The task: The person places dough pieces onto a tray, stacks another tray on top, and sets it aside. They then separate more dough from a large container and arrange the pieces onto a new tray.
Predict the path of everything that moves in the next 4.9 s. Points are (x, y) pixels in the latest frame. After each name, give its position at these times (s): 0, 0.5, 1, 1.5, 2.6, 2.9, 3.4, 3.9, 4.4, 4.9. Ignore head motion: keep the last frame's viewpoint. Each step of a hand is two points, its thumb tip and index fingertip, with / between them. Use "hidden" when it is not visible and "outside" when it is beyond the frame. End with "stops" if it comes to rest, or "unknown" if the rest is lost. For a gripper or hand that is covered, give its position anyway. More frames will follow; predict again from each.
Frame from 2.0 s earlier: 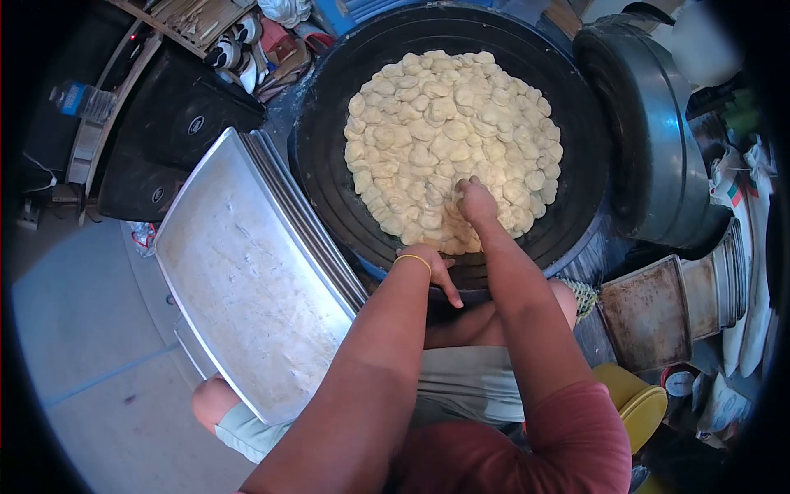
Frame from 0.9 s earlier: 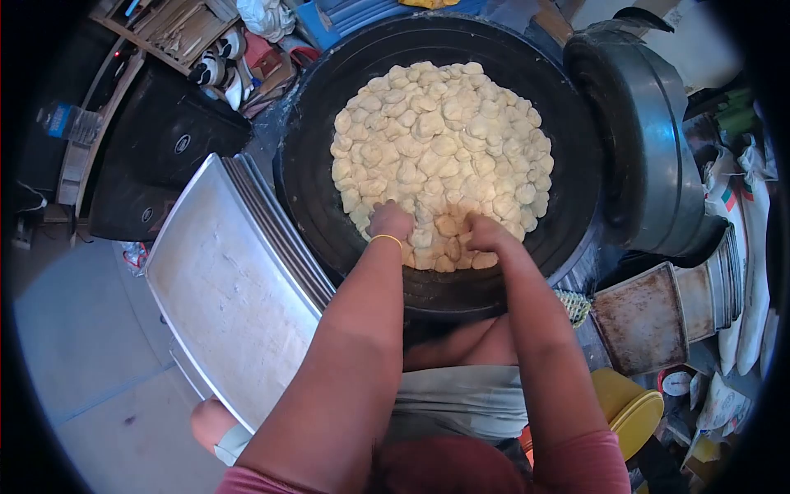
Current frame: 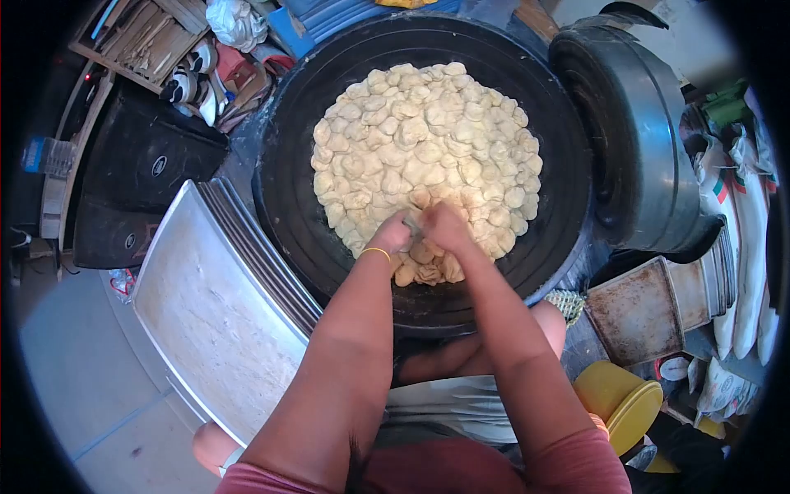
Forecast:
dough piece: hidden hidden hidden hidden hidden hidden hidden hidden (173, 369) (140, 309)
dough piece: hidden hidden hidden hidden hidden hidden hidden hidden (176, 324) (157, 292)
left hand: (407, 230)/(409, 216) (427, 235)/(415, 230) (432, 235)/(413, 241) (410, 215)/(389, 222) (435, 249)/(426, 210) (414, 243)/(401, 170) (216, 391)/(184, 348) (194, 389)/(176, 360) (173, 370)/(167, 357) (144, 317)/(134, 313)
right hand: (425, 224)/(426, 216) (449, 227)/(465, 214) (449, 230)/(460, 222) (426, 235)/(450, 212) (442, 252)/(450, 208) (427, 242)/(432, 165) (224, 390)/(192, 339) (190, 364)/(178, 331) (178, 337)/(182, 319) (146, 285)/(146, 273)

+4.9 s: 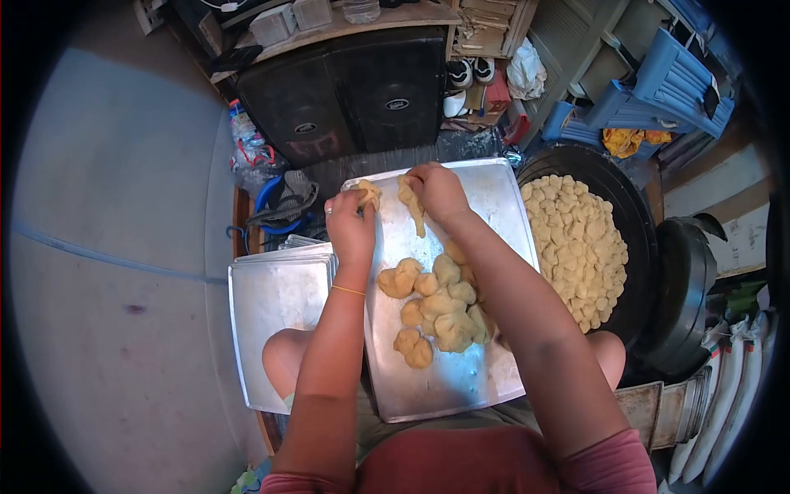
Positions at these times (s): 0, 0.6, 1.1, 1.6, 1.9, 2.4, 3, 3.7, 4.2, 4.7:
dough piece: (368, 194) hidden hidden (370, 200) (373, 200) (378, 199) (385, 199) stops
dough piece: hidden (398, 284) (398, 284) (398, 284) (398, 284) (398, 284) (398, 284) (401, 291) (385, 246) (389, 247)
dough piece: hidden hidden hidden hidden hidden hidden hidden (445, 276) (424, 243) (424, 246)
left hand: (366, 204)/(358, 191) (408, 209)/(398, 183) (412, 210)/(418, 186) (415, 225)/(415, 194) (409, 218)/(400, 187) (404, 205)/(398, 189) (392, 201)/(383, 187) (400, 298)/(406, 271) (382, 261)/(378, 238) (412, 257)/(409, 238)
right hand: (408, 184)/(410, 176) (440, 207)/(437, 183) (450, 223)/(451, 201) (473, 196)/(467, 177) (459, 207)/(452, 172) (477, 201)/(469, 177) (454, 204)/(445, 180) (445, 286)/(437, 266) (420, 281)/(423, 263) (455, 232)/(458, 219)

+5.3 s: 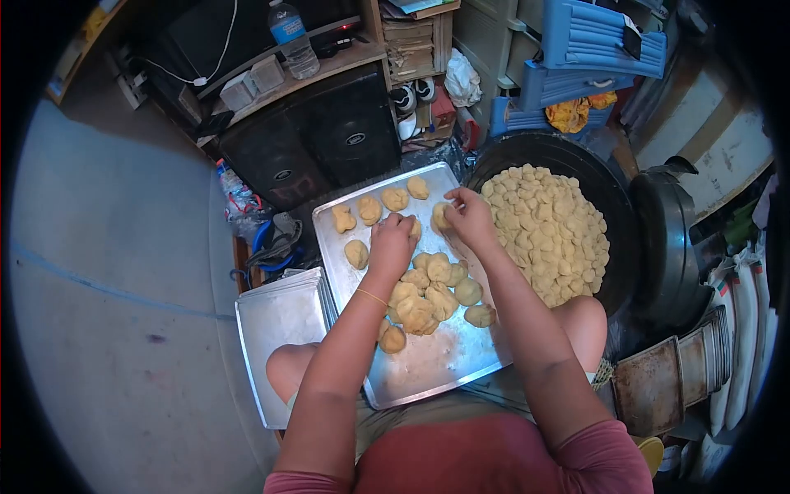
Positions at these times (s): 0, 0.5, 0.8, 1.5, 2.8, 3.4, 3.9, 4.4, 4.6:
dough piece: hidden hidden hidden hidden (418, 292) (420, 258) (424, 259) stops
left hand: (417, 239)/(412, 219) (410, 266)/(404, 255) (395, 287)/(391, 278) (380, 264)/(369, 248) (380, 302)/(362, 282) (377, 299)/(370, 287) (408, 277)/(408, 260) (425, 276)/(422, 265) (425, 278)/(422, 268)
right hand: (444, 216)/(443, 207) (445, 213)/(442, 200) (444, 224)/(436, 211) (435, 226)/(428, 206) (427, 298)/(415, 288) (424, 269)/(420, 247) (440, 281)/(436, 261) (455, 264)/(454, 246) (452, 266)/(455, 251)

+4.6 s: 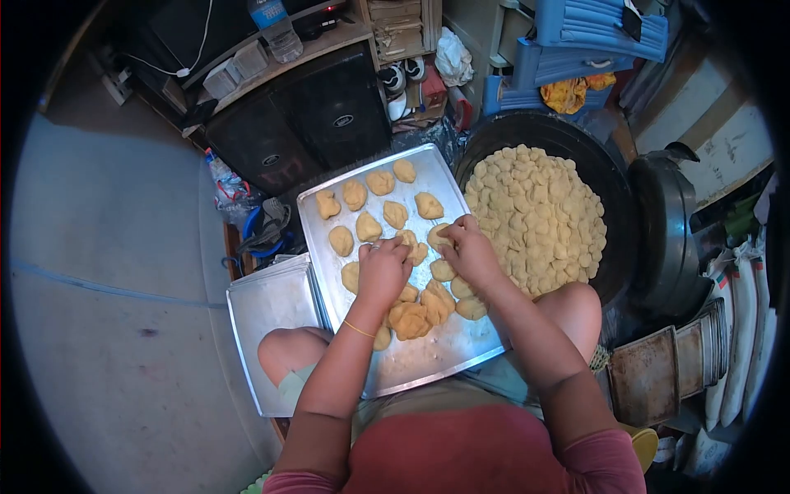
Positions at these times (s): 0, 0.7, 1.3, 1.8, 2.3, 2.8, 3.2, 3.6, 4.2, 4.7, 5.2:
dough piece: hidden hidden (370, 310) (369, 315) (369, 319) (368, 324) (367, 324) (366, 324) (365, 325) (366, 320) (368, 315)
dough piece: hidden hidden hidden hidden hidden hidden hidden (430, 306) (424, 293) (422, 291) hidden
left hand: (411, 263)/(408, 253) (418, 275)/(405, 250) (434, 327)/(424, 306) (385, 280)/(385, 263) (379, 311)/(371, 288) (373, 329)/(362, 321) (389, 325)/(389, 310) (405, 313)/(405, 304) (409, 346)/(405, 325) (398, 317)/(400, 306) (375, 320)/(364, 303)
right hand: (439, 251)/(442, 235) (419, 202)/(422, 180) (442, 248)/(443, 227) (429, 246)/(427, 225) (443, 270)/(448, 250) (430, 261)/(439, 256) (428, 303)/(429, 294) (437, 314)/(429, 296) (450, 293)/(445, 271) (434, 308)/(422, 274) (399, 324)/(387, 298)

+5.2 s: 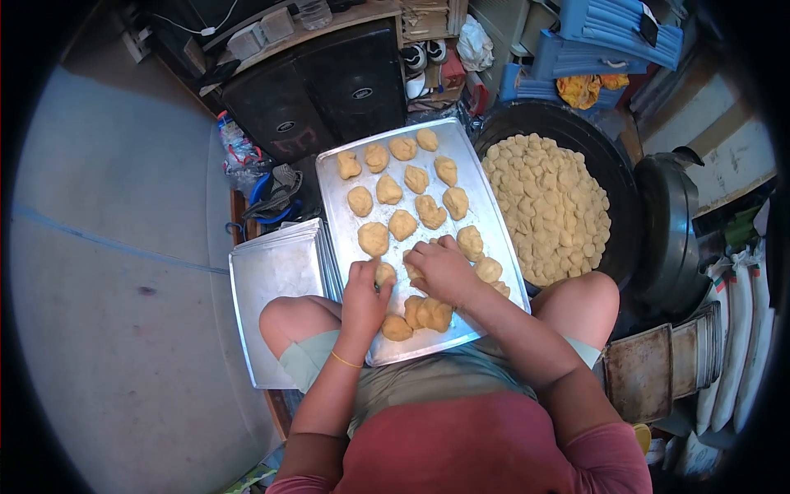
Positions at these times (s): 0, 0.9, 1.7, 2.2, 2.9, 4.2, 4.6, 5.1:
dough piece: hidden hidden hidden hidden (446, 316) (457, 295) (453, 299) (461, 301)
left hand: (390, 281)/(380, 263) (373, 247)/(370, 232) (418, 348)/(407, 318) (462, 321)/(460, 301) (434, 296)/(436, 282) (461, 302)/(452, 286) (460, 318)/(458, 296) (465, 317)/(458, 292)
right hand: (414, 288)/(404, 259) (405, 256)/(395, 234) (472, 328)/(460, 308) (473, 315)/(472, 282) (506, 285)/(506, 266) (488, 304)/(492, 275) (485, 301)/(487, 270) (480, 302)/(486, 272)

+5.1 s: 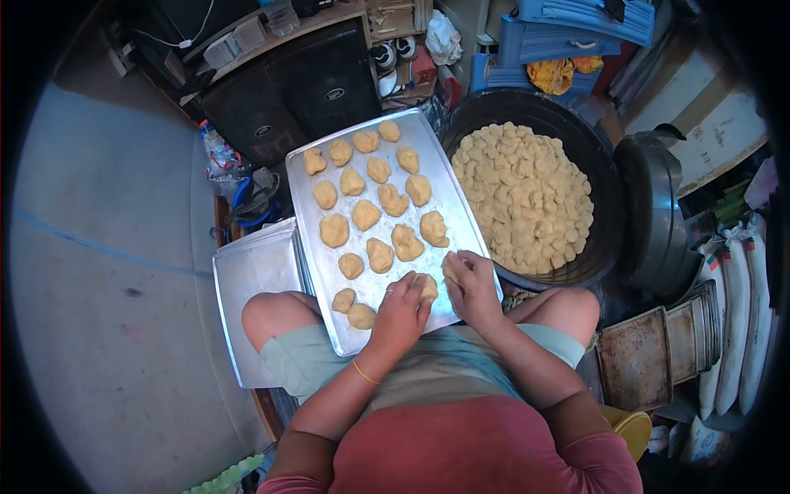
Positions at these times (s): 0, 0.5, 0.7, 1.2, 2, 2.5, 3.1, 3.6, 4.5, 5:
dough piece: (343, 300) (343, 300) (348, 302) (357, 309) stops
dough piece: (362, 316) (362, 316) (369, 312) (390, 302) (395, 295) (390, 298) (390, 298) (390, 298) (382, 294) (377, 293)
left hand: (431, 303)/(422, 278) (329, 313)/(327, 294) (345, 321)/(345, 298) (354, 313)/(351, 295) (405, 315)/(404, 296) (428, 308)/(434, 291) (416, 253)/(413, 240) (388, 263)/(387, 251) (352, 275)/(349, 261) (347, 296)/(343, 281)
right hand: (446, 286)/(450, 255) (395, 328)/(379, 315) (370, 332)/(352, 316) (400, 319)/(388, 292) (424, 306)/(415, 276) (448, 291)/(445, 265) (429, 238)/(428, 214) (425, 236)/(422, 219) (386, 316)/(373, 297) (384, 307)/(375, 290)

